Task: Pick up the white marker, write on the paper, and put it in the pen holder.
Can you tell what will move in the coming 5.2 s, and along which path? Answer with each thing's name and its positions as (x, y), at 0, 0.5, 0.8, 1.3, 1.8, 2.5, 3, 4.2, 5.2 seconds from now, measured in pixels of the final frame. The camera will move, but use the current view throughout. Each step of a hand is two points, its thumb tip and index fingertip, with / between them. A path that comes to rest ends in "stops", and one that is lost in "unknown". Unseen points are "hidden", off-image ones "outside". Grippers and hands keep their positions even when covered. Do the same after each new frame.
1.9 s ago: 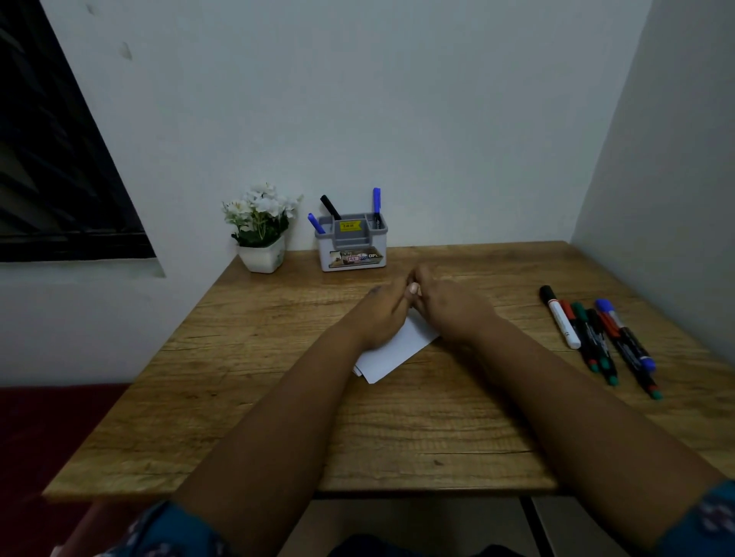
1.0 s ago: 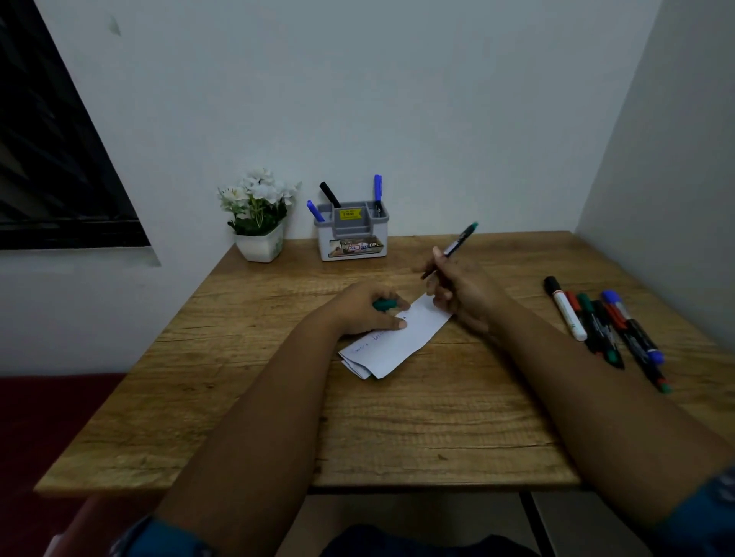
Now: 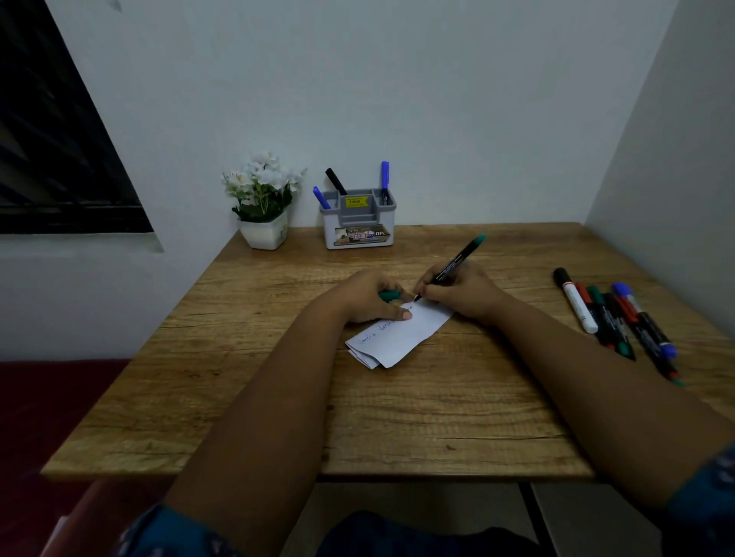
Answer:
green marker with black barrel: (452, 265) (457, 262) (455, 263) (456, 262) (459, 256) (459, 261) (460, 259) (456, 257) (394, 218)
green marker cap: (390, 295) (390, 295) (389, 296) (389, 295) (391, 297) (391, 296) (392, 296) (388, 287) (366, 235)
left hand: (412, 313)/(411, 294) (411, 313)/(411, 294) (411, 313)/(411, 294) (411, 313)/(412, 294) (410, 313)/(414, 293) (411, 313)/(413, 293) (411, 312)/(413, 293) (411, 314)/(399, 291) (372, 237)/(370, 239)
right hand: (423, 292)/(418, 294) (427, 285)/(423, 289) (426, 287)/(421, 290) (426, 286)/(423, 290) (426, 275)/(428, 281) (429, 284)/(426, 287) (430, 284)/(428, 288) (445, 252)/(432, 261) (410, 251)/(418, 266)

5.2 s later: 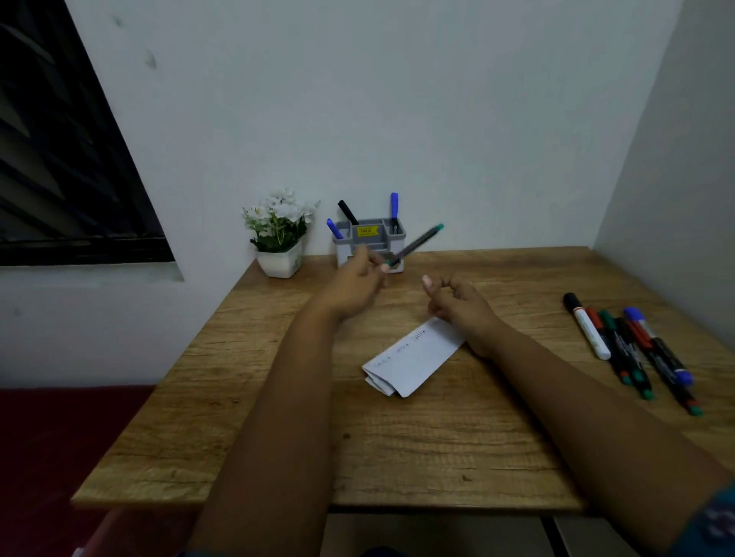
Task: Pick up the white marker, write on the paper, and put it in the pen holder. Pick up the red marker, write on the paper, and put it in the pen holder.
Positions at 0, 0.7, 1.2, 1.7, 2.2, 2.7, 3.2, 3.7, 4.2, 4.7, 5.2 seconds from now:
green marker with black barrel: (405, 250) (363, 232) (388, 228) stops
white marker: (587, 326) (587, 326) (587, 326) (523, 282) (507, 287) (490, 293) (489, 253) (467, 283) stops
folded white paper: (415, 355) (415, 355) (427, 348) (430, 346) (410, 351) (409, 351) (419, 363) stops
green marker cap: (379, 266) (387, 237) (393, 216) stops
black marker cap: (572, 302) (572, 302) (572, 302) (507, 268) (480, 282) (451, 297) (421, 312) (406, 306) stops
left hand: (383, 266)/(382, 268) (362, 218)/(344, 201) (448, 295)/(447, 295) (430, 315)/(432, 308) (443, 310)/(439, 303) (442, 312)/(429, 316) (444, 343)/(428, 319) (436, 339)/(415, 317) stops
right hand: (420, 279)/(429, 292) (420, 285)/(437, 294) (496, 272)/(492, 269) (513, 277)/(514, 274) (442, 306)/(440, 303) (461, 295)/(480, 292) (470, 271)/(466, 274) (443, 310)/(438, 302) stops

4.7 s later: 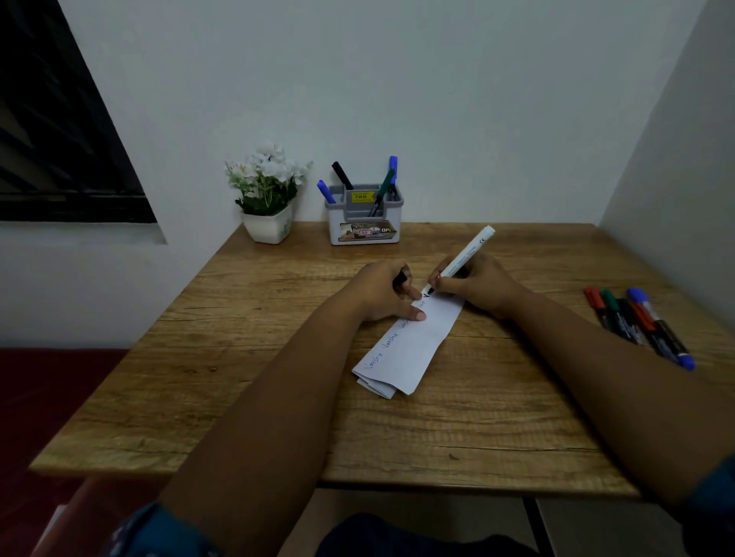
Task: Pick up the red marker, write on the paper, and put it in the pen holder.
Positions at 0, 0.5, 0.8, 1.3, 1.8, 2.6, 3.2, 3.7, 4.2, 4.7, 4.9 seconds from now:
white marker: (462, 260) (464, 259) (463, 260) (468, 257) (472, 253) (484, 241) (461, 253) (456, 257) (446, 262) stops
left hand: (426, 317)/(409, 289) (427, 317)/(413, 288) (429, 315)/(418, 285) (428, 313)/(418, 283) (426, 315)/(416, 288) (427, 315)/(415, 285) (426, 316)/(408, 275) (427, 315)/(408, 277) (427, 314)/(410, 279) (433, 313)/(413, 282) (433, 289)/(416, 274)
right hand: (434, 282)/(432, 281) (434, 283)/(433, 279) (435, 280)/(433, 278) (436, 277)/(433, 274) (440, 272)/(437, 271) (450, 242)/(452, 253) (447, 248)/(441, 260) (446, 250)/(443, 260) (437, 257)/(431, 264) (430, 259)/(426, 267) (430, 258)/(427, 269)

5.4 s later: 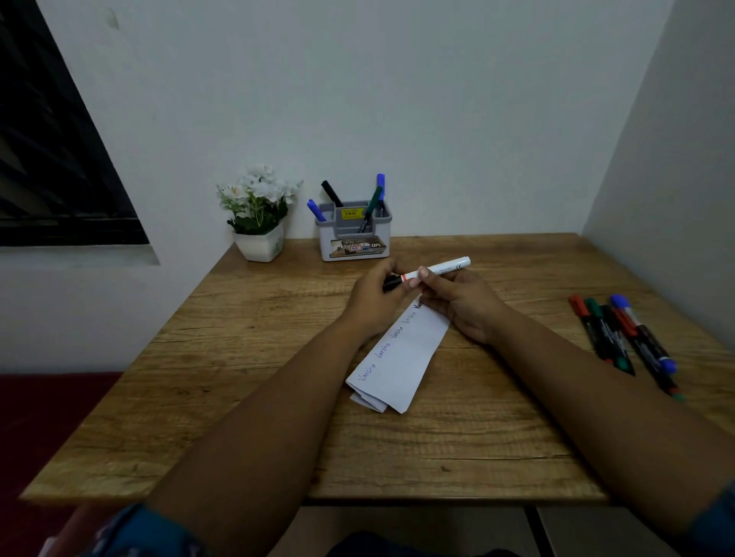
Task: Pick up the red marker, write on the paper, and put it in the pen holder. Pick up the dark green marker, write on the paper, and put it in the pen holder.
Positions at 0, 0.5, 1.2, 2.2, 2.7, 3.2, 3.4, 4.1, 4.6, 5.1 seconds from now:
white marker: (427, 272) (418, 257) (310, 176) (324, 205) stops
red marker with black barrel: (590, 328) (590, 328) (590, 328) hidden hidden hidden hidden (434, 288) (429, 325) (426, 329)
folded white paper: (400, 356) (400, 356) (420, 352) (421, 345) (423, 342) (417, 349) stops
black marker cap: (392, 283) (387, 271) (304, 147) (323, 201) stops
red marker cap: (579, 306) (579, 306) (579, 306) hidden hidden hidden hidden (367, 334) stops
left hand: (416, 277)/(406, 277) (398, 266)/(395, 265) (301, 154)/(300, 149) (411, 335)/(425, 316) (400, 321)/(434, 317) (428, 310)/(433, 282) (426, 318)/(422, 318) (382, 375)/(406, 340) (377, 376)/(399, 346) (375, 378)/(399, 344)
right hand: (419, 271)/(412, 278) (412, 265)/(410, 285) (392, 279)/(410, 266) (577, 291)/(574, 292) (587, 305)/(582, 308) (433, 305)/(429, 304) (428, 306)/(423, 298) (408, 308)/(399, 324) (398, 356)/(388, 358) (394, 362)/(388, 365)

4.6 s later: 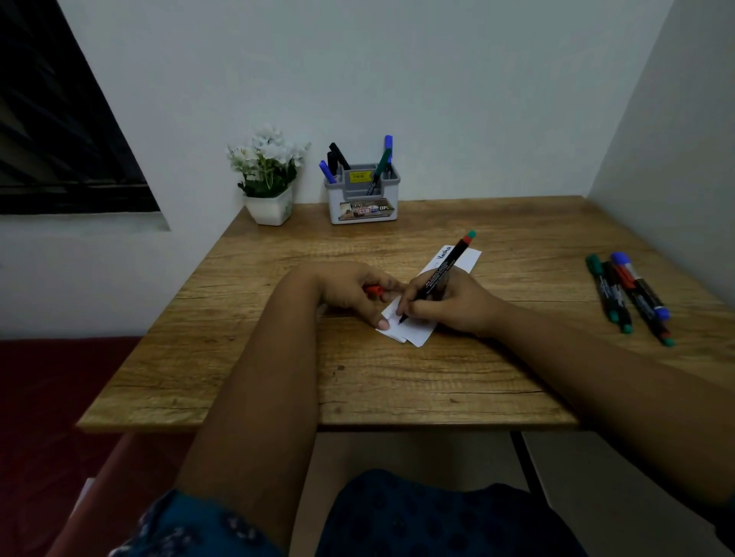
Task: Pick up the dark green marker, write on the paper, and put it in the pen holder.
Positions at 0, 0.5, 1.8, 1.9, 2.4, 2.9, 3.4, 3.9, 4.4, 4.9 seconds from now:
red marker with black barrel: (440, 274) (437, 278) (440, 273) (440, 273) (442, 270) (463, 246) (430, 271) (436, 269) (341, 174) (351, 158)
red marker cap: (374, 291) (373, 290) (372, 289) (373, 289) (373, 289) (374, 288) (374, 284) (346, 228) (315, 169) (346, 137)
left hand: (390, 326)/(410, 299) (387, 327)/(409, 297) (386, 326)/(412, 293) (385, 326)/(410, 293) (385, 326)/(410, 291) (388, 326)/(410, 286) (388, 325)/(399, 282) (433, 316)/(415, 247) (332, 174)/(326, 168) (350, 137)/(343, 132)
right hand: (409, 307)/(400, 309) (405, 313)/(400, 315) (409, 307)/(407, 310) (407, 305)/(404, 306) (411, 300)/(410, 305) (420, 267)/(418, 267) (414, 265)/(403, 271) (404, 272)/(406, 272) (421, 238)/(422, 247) (417, 244)/(427, 247)

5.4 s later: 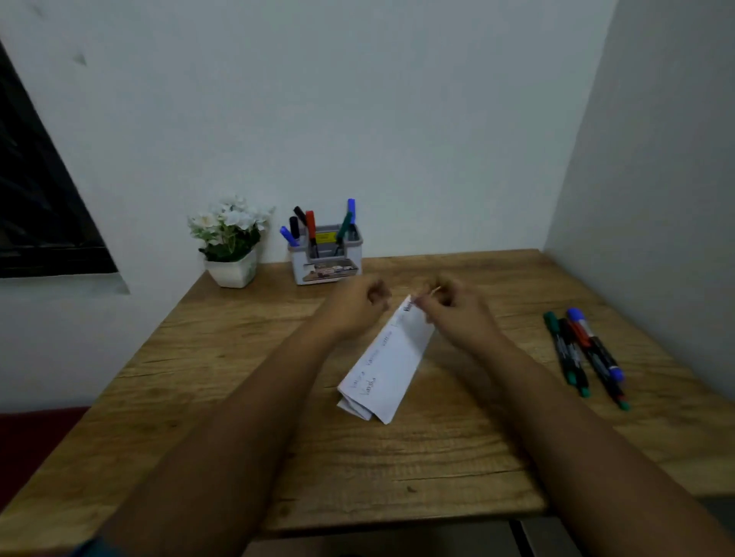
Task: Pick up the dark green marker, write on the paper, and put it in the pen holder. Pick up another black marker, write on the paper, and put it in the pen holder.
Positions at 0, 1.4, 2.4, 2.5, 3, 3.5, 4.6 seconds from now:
dark green marker with black barrel: (560, 348) hidden (405, 328) (410, 339) (417, 339) (408, 342) (410, 335)
folded white paper: (389, 359) (389, 359) (388, 379) stops
dark green marker cap: (551, 323) hidden (365, 334) stops
left hand: (389, 301)/(390, 299) (403, 340)/(395, 341) (369, 386)/(381, 346) (364, 385)/(380, 345) (369, 389)/(382, 347) stops
right hand: (420, 298)/(423, 298) (402, 330)/(400, 330) (383, 361)/(376, 363) (385, 373)/(376, 369) (389, 372)/(379, 368) (383, 376)/(376, 377) (387, 372)/(382, 374)

